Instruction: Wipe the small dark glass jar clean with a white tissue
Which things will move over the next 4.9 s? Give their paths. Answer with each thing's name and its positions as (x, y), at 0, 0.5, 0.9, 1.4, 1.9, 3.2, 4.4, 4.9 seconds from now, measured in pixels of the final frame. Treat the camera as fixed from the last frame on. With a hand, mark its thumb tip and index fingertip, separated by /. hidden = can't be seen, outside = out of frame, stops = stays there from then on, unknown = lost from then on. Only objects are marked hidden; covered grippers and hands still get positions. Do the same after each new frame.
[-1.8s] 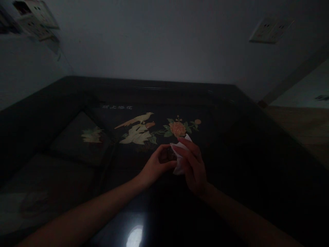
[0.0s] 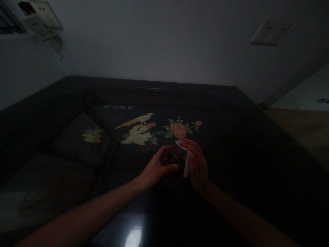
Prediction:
small dark glass jar: (175, 157) (173, 158) (180, 158) (173, 160) (176, 159) (170, 150) (165, 152) (162, 148)
white tissue: (186, 157) (181, 159) (189, 150) (183, 162) (189, 157) (192, 152) (178, 154) (167, 157)
left hand: (180, 167)/(176, 149) (180, 166)/(175, 150) (181, 168)/(176, 149) (181, 170)/(177, 151) (182, 170)/(177, 151) (160, 141)/(171, 141) (159, 141)/(169, 145) (159, 143)/(170, 147)
right hand: (190, 155)/(179, 144) (186, 158)/(176, 147) (194, 145)/(180, 145) (188, 160)/(175, 150) (193, 149)/(180, 145) (200, 141)/(191, 140) (179, 165)/(175, 150) (172, 175)/(162, 166)

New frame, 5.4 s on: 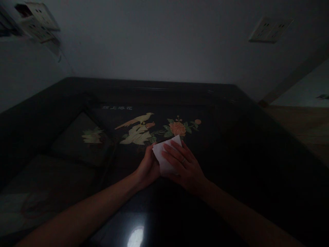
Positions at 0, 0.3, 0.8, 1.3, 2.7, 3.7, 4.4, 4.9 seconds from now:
small dark glass jar: (161, 151) (160, 153) (161, 153) (161, 153) (162, 146) (166, 156) (168, 154) (162, 145)
white tissue: (167, 155) (172, 156) (167, 157) (172, 156) (167, 156) (178, 152) (185, 146) (165, 158)
right hand: (164, 176)/(161, 154) (174, 176)/(167, 154) (171, 179)/(161, 157) (179, 172)/(168, 157) (174, 174)/(163, 158) (186, 158)/(176, 150) (188, 151)/(180, 142) (173, 179)/(161, 159)

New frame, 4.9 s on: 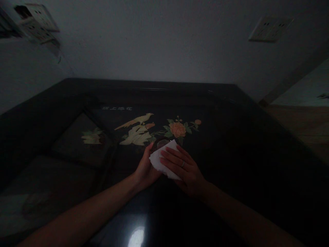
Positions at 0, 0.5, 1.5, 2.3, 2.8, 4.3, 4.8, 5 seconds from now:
small dark glass jar: (161, 145) (168, 163) hidden (170, 160) (179, 166) (210, 127) stops
white tissue: (165, 159) (177, 152) (167, 155) (183, 143) (180, 142) (181, 153) stops
left hand: (157, 143)/(168, 144) (168, 152)/(177, 150) (168, 150)/(176, 148) (162, 147)/(176, 150) (168, 156)/(182, 151) (209, 136)/(218, 121) stops
right hand: (173, 180)/(160, 160) (181, 159)/(174, 144) (172, 173)/(163, 154) (190, 143)/(182, 149) (189, 144)/(181, 154) (189, 144)/(177, 152) stops

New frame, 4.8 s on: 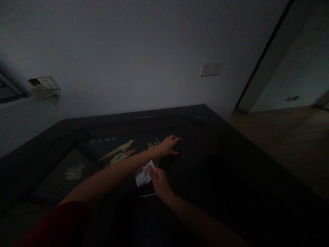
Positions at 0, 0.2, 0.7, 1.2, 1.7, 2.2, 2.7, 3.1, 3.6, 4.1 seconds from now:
white tissue: (145, 174) (145, 174) (145, 175) (146, 168) (150, 170) (176, 181) (181, 176) (177, 177) (176, 177) (178, 174)
left hand: (178, 154)/(182, 140) (177, 154)/(182, 141) (177, 155)/(182, 142) (160, 142)/(162, 135) (148, 174)/(151, 158) (168, 177)/(172, 157) (175, 180)/(179, 167) (176, 186)/(177, 165) (172, 192)/(175, 170) (174, 189)/(176, 167)
right hand: (149, 165)/(144, 174) (149, 165)/(145, 175) (148, 165)/(143, 172) (143, 177)/(146, 159) (149, 169)/(155, 155) (178, 173)/(179, 154) (184, 167)/(180, 158) (178, 177)/(178, 163) (177, 179)/(178, 162) (179, 170)/(178, 163)

